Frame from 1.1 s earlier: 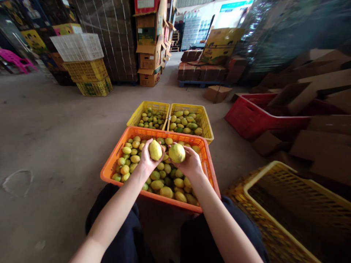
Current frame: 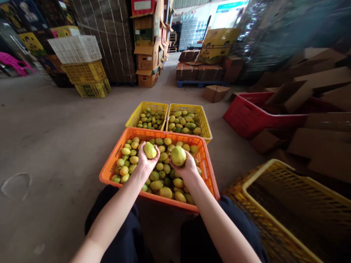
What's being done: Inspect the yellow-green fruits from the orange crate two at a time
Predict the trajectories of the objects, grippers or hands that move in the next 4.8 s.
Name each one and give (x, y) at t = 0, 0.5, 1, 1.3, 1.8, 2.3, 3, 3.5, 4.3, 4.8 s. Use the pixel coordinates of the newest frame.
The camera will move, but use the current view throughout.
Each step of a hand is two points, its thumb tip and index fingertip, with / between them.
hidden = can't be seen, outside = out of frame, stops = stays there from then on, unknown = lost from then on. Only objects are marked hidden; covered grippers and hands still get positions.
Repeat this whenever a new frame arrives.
small tapered yellow-green fruit: (150, 150) (150, 150) (152, 150) (154, 153) (156, 153) (152, 152) (153, 151) (155, 151) (157, 151) (156, 146)
left hand: (145, 142)/(147, 144) (146, 142)/(149, 144) (145, 140)/(148, 143) (151, 147)/(153, 144) (152, 147)/(155, 144) (147, 144)/(150, 145) (150, 142)/(152, 143) (151, 145)/(156, 143) (153, 146)/(160, 146) (161, 146)/(154, 140)
right hand: (182, 150)/(180, 148) (181, 147)/(177, 148) (183, 149)/(181, 148) (183, 152)/(178, 150) (179, 152)/(175, 150) (179, 149)/(178, 148) (180, 153)/(176, 151) (182, 147)/(177, 147) (181, 146)/(177, 146) (172, 149)/(178, 145)

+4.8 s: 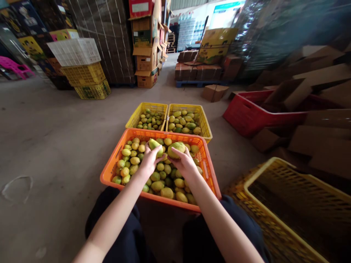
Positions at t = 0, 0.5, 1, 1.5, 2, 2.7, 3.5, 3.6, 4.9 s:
small tapered yellow-green fruit: (156, 147) (157, 147) (165, 150) (162, 147) (160, 148) (166, 149) (181, 144) (190, 141) (180, 155)
large oval yellow-green fruit: (177, 150) (177, 146) (179, 146) (180, 146) (182, 145) (159, 158) (157, 138) (157, 139) (150, 153)
left hand: (162, 147)/(154, 141) (163, 153)/(160, 141) (166, 153)/(170, 142) (168, 152)/(167, 141) (165, 143)/(162, 138) (156, 143)/(167, 142) (160, 138)/(156, 134) (166, 144)/(155, 133) (147, 143)/(157, 144)
right hand: (172, 149)/(178, 145) (170, 151)/(179, 140) (172, 149)/(181, 138) (172, 149)/(181, 137) (179, 145)/(184, 142) (167, 151)/(166, 141) (175, 149)/(184, 135) (183, 145)/(193, 132) (181, 143)/(174, 144)

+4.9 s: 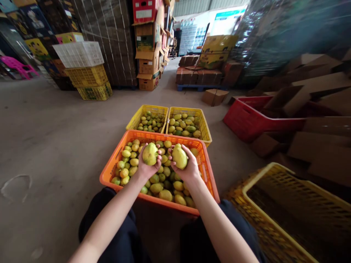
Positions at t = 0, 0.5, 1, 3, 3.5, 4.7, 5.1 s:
small tapered yellow-green fruit: (179, 157) (171, 162) (156, 146) hidden hidden hidden hidden
large oval yellow-green fruit: (150, 154) (146, 151) (130, 147) hidden hidden hidden hidden
round bumpy yellow fruit: hidden hidden hidden (156, 188) (150, 159) (126, 153) (133, 153)
left hand: (148, 145)/(157, 146) (144, 143)/(148, 138) (125, 141)/(128, 137) (154, 171)/(154, 172) (148, 153)/(154, 158) (123, 147)/(126, 144) (130, 147)/(133, 144)
right hand: (181, 146)/(173, 146) (171, 152)/(166, 152) (159, 136)/(155, 138) (183, 177)/(181, 173) (176, 177)/(174, 173) (147, 177)/(149, 175) (149, 184)/(150, 181)

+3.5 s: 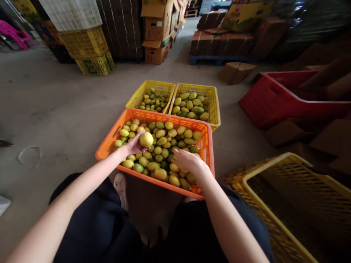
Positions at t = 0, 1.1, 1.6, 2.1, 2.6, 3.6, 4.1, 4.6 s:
round bumpy yellow fruit: (146, 140) (118, 132) (126, 132) (126, 130) (138, 133) (149, 133) stops
rough greenish fruit: hidden hidden hidden hidden (160, 133) (169, 132) (164, 136) (165, 138)
left hand: (145, 133)/(151, 139) (115, 125)/(119, 122) (122, 125)/(126, 122) (123, 122)/(126, 121) (137, 124)/(139, 124) (142, 121)/(153, 119) (143, 124)/(152, 122) (145, 124)/(151, 124)
right hand: (172, 160)/(171, 155) (144, 156)/(147, 155) (147, 164)/(148, 161) (145, 165)/(147, 160) (154, 141)/(165, 124) (173, 127)/(166, 124) (172, 127)/(160, 127) (165, 133)/(163, 129)

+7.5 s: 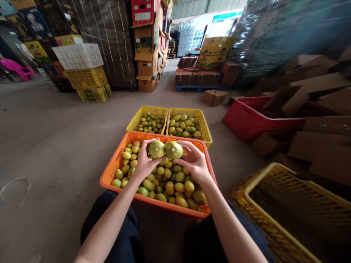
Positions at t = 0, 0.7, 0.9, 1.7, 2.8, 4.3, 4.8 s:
round bumpy yellow fruit: (156, 149) (157, 150) (157, 149) (157, 148) (159, 156) (161, 159) (160, 164)
rough greenish fruit: (174, 150) (174, 149) (173, 148) (175, 149) (174, 159) (182, 160) (178, 167)
left hand: (167, 159)/(156, 141) (165, 158)/(156, 141) (166, 158)/(156, 141) (166, 157)/(156, 141) (156, 146)/(162, 153) (159, 145)/(162, 150) (157, 145)/(162, 155)
right hand: (175, 161)/(179, 143) (177, 158)/(179, 142) (178, 157)/(181, 143) (174, 159)/(177, 141) (175, 147)/(170, 150) (184, 150)/(179, 153) (178, 154)/(174, 159)

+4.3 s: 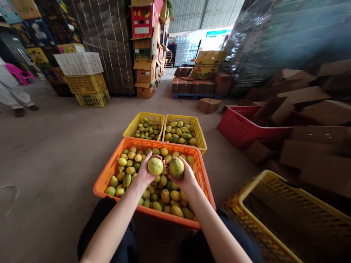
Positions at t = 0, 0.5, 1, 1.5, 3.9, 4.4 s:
round bumpy yellow fruit: (155, 166) (154, 171) (151, 166) (153, 159) (128, 156) (143, 165)
rough greenish fruit: (176, 167) (171, 174) (171, 168) (173, 164) hidden hidden
left hand: (154, 152)/(157, 157) (151, 152)/(155, 162) (150, 156)/(152, 156) (148, 154)/(155, 153) (126, 151)/(129, 148) (139, 159)/(144, 160)
right hand: (178, 157)/(173, 160) (172, 161)/(168, 166) (175, 155)/(166, 156) (175, 158)/(173, 156) unknown

